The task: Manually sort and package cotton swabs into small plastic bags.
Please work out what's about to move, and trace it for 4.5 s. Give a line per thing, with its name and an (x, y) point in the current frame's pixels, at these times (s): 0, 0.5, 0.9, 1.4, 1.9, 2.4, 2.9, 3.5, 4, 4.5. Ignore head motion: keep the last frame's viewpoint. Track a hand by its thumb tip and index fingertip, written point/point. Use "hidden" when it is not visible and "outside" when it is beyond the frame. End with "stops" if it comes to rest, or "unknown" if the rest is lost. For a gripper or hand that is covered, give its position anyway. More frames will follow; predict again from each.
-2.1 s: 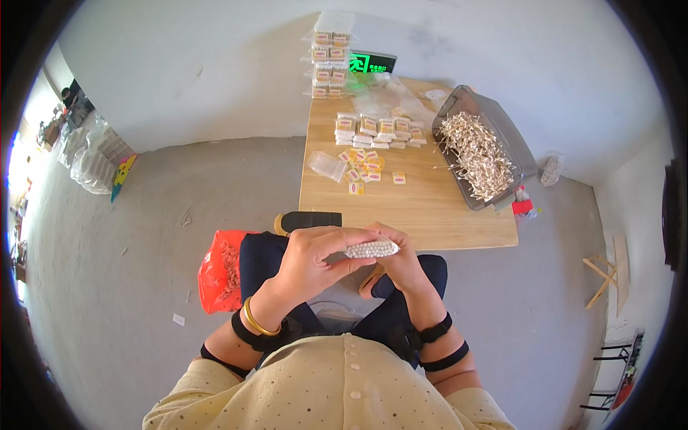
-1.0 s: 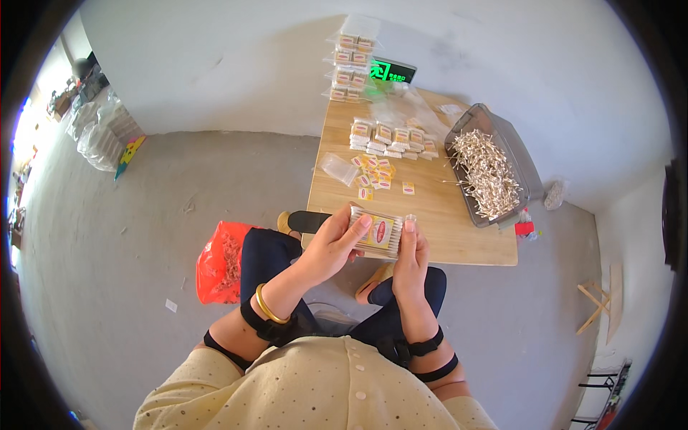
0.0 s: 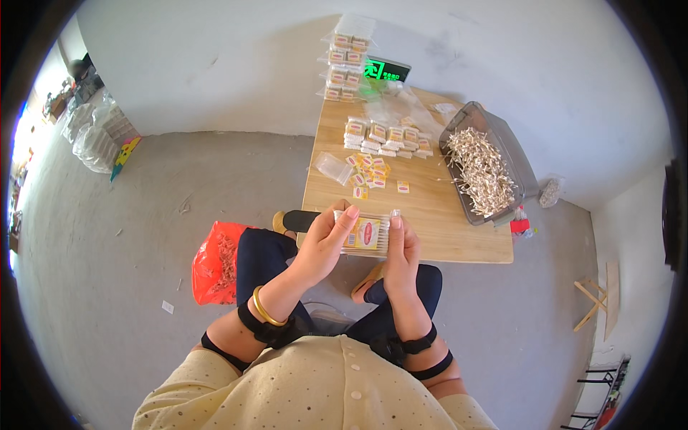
labelled pack of cotton swabs: (364, 233) (368, 216) (367, 218) (387, 245) (379, 237) (367, 229) (421, 197) (425, 138) stops
left hand: (351, 206)/(361, 221) (363, 218)/(366, 214) (363, 228)/(361, 212) (372, 252)/(383, 232) (367, 244)/(374, 226) (361, 239)/(358, 226) (350, 220)/(346, 215) (342, 225)/(341, 222) (348, 223)/(345, 220) (336, 190)/(340, 197)
right hand: (396, 219)/(373, 222) (405, 217)/(384, 220) (376, 234)/(373, 233) (367, 247)/(363, 234) (362, 245)/(356, 236) (388, 219)/(379, 216) (419, 200)/(415, 200) (424, 143)/(432, 144) (346, 184)/(357, 183) (348, 189)/(345, 193)

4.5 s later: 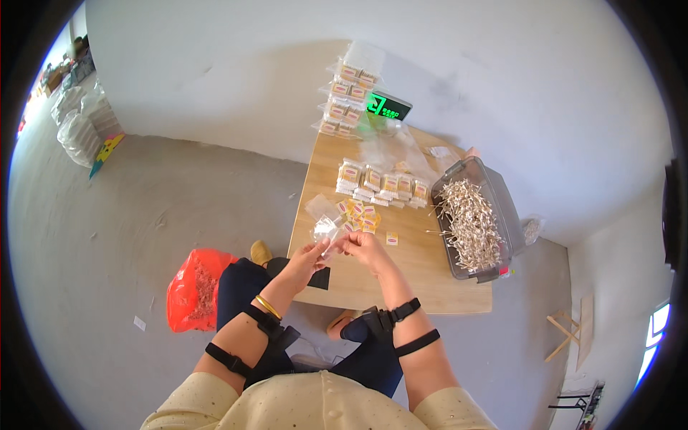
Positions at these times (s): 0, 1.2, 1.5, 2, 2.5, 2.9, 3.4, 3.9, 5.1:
small clear plastic bag: (329, 234) (332, 320) (305, 326) (261, 268) (276, 267) (281, 263) (278, 268) stops
left hand: (326, 241)/(329, 246) (335, 334)/(341, 297) (314, 333)/(314, 303) (264, 279)/(264, 254) (278, 281)/(284, 255) (285, 273)/(286, 250) (282, 265)/(286, 255) (282, 271)/(273, 262) (280, 271)/(275, 260)
right hand: (338, 240)/(335, 243) (337, 308)/(345, 308) (318, 311)/(324, 311) (338, 311)/(336, 313) (330, 309)/(330, 312) (332, 312)/(332, 315) (338, 317)/(336, 320) stops

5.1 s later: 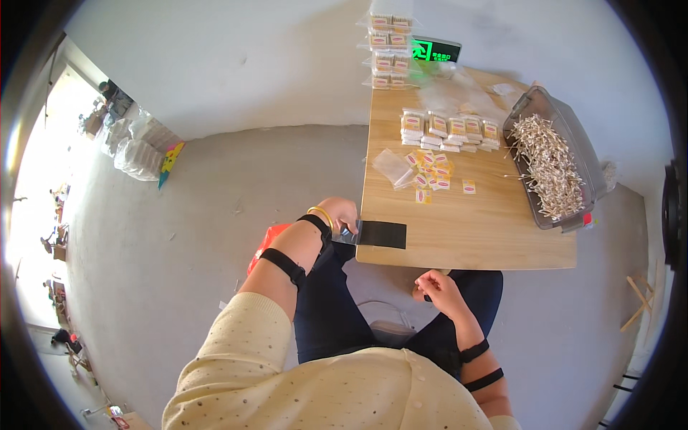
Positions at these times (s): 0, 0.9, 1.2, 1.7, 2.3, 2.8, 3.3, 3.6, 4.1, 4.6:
left hand: (354, 235)/(350, 225) (361, 236)/(356, 229) (367, 238)/(364, 233) (348, 224)/(346, 226) (337, 213)/(339, 224) (338, 216)/(335, 225) (324, 242)/(322, 244) (380, 242)/(379, 238) (415, 253)/(423, 237) (417, 252)/(425, 238)
right hand: (419, 280)/(418, 284) (376, 240)/(371, 237) (380, 242)/(374, 242) (396, 246)/(391, 249) (392, 245)/(388, 248) (396, 245)/(390, 248) (389, 243)/(386, 247) (492, 218)/(498, 214) (540, 205)/(541, 197) (494, 201)/(493, 199)

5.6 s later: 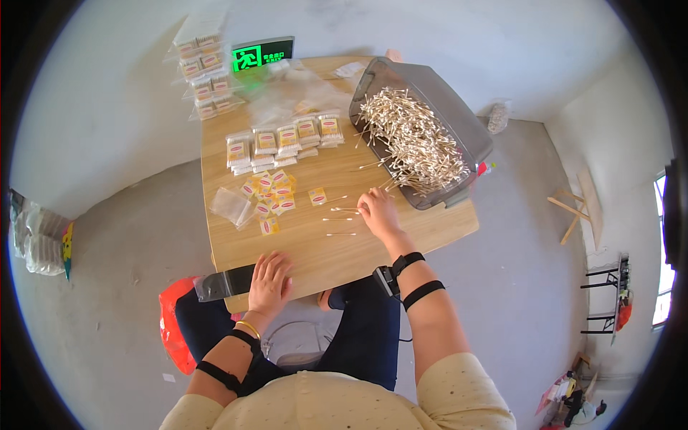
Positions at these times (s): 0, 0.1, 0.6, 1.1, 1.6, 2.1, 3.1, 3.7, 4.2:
small bunch of cotton swabs: (343, 215) (343, 215) (343, 215) (352, 216) (342, 223) (348, 221) (342, 224) (345, 225) (335, 227)
left hand: (289, 281)/(291, 264) (288, 281)/(290, 265) (290, 281)/(290, 264) (354, 233)/(343, 201) (350, 253)/(345, 222) (347, 246)/(339, 214) (341, 241)/(334, 210) (344, 245)/(334, 211) (341, 251)/(333, 217)
right hand: (363, 210)/(362, 202) (373, 208)/(375, 204) (392, 190)/(389, 178) (384, 191)/(381, 189) (348, 213)/(347, 210) (354, 209)/(355, 204) (352, 215)/(347, 211) (360, 226)/(362, 209) (349, 222)/(351, 203)

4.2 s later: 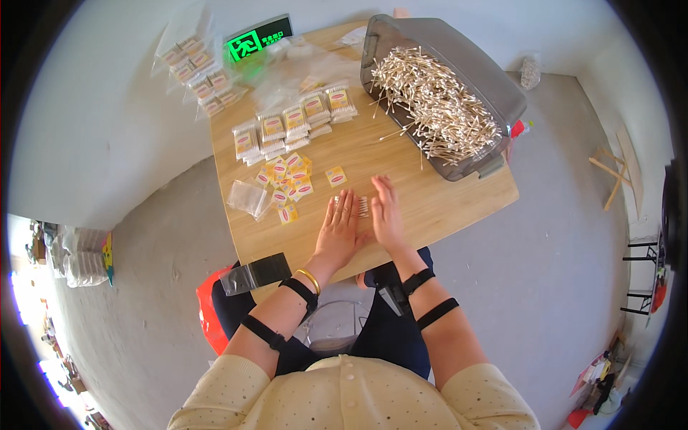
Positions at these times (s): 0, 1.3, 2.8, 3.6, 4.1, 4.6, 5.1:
small bunch of cotton swabs: (359, 206) (360, 204) (349, 210) (349, 212) (342, 213) (348, 212) (349, 211)
left hand: (368, 231)/(357, 196) (371, 230)/(355, 191) (345, 192)/(340, 192) (339, 231)/(320, 200) (352, 228)/(325, 195) (335, 240)/(319, 209) (331, 241)/(320, 216)
right hand: (373, 200)/(373, 180) (380, 218)/(385, 198) (381, 212)/(383, 198) (361, 221)/(371, 192) (342, 231)/(350, 196) (355, 224)/(361, 193) (353, 231)/(350, 222)

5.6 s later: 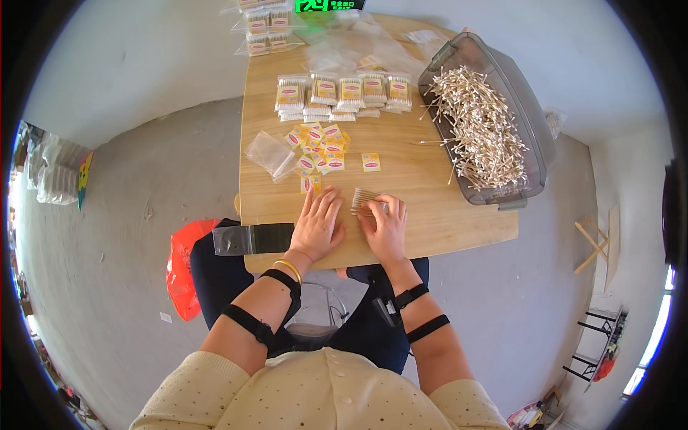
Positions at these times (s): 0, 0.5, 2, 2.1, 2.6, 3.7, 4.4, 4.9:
single cotton swab: hidden hidden hidden (363, 214) (339, 263) (200, 318) hidden hidden
left hand: (342, 224)/(341, 197) (343, 225)/(341, 198) (345, 219)/(342, 200) (353, 220)/(346, 209) (332, 266)/(329, 262) (200, 315)/(204, 313) (211, 259)/(204, 246) (290, 268)/(293, 256)
right hand: (364, 217)/(367, 206) (367, 214)/(370, 202) (371, 200)/(373, 197) (363, 214)/(365, 211) (350, 267)/(351, 262) (213, 336)/(211, 324) (401, 216)/(401, 211) (442, 145)/(439, 140)

